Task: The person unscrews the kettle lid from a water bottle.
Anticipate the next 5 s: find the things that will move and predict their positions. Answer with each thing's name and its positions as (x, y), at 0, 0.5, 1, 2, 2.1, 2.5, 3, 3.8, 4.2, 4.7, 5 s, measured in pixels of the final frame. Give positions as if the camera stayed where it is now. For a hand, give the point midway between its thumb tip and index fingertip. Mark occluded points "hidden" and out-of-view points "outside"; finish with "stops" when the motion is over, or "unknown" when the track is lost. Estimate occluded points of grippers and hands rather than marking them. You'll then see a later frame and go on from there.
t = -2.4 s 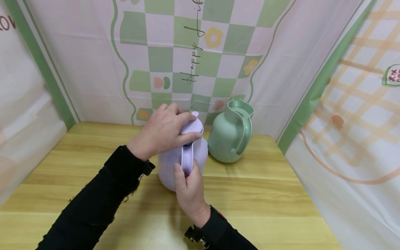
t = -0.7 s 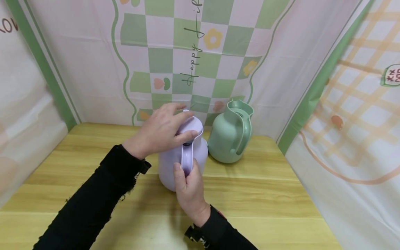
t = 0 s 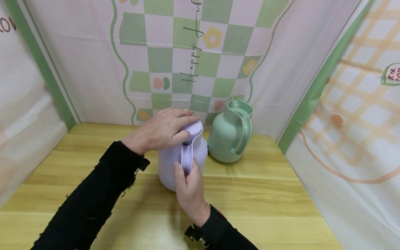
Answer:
left hand: (203, 125) (204, 125) (206, 126) (205, 125) (205, 125) (204, 125) (203, 125) (201, 126) (199, 126) (196, 130) (197, 130)

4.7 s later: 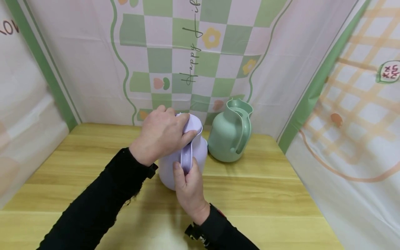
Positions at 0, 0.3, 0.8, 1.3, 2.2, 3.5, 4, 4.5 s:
left hand: (196, 129) (197, 129) (203, 121) (205, 124) (204, 124) (203, 121) stops

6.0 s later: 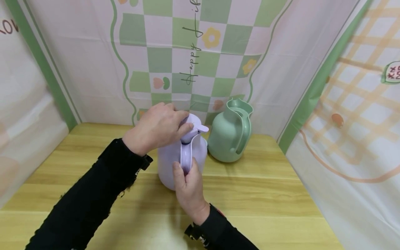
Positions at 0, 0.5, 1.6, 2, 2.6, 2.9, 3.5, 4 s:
left hand: (192, 126) (190, 128) (202, 122) (201, 120) (201, 122) (199, 126) (198, 126) (194, 131)

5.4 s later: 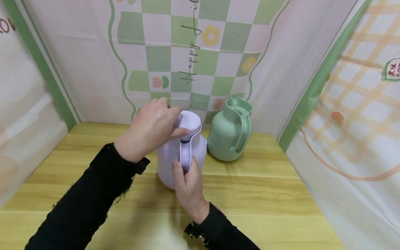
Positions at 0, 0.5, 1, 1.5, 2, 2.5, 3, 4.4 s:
left hand: (192, 126) (202, 123) (200, 123) (204, 123) (206, 124) (206, 124) (205, 123) (200, 123)

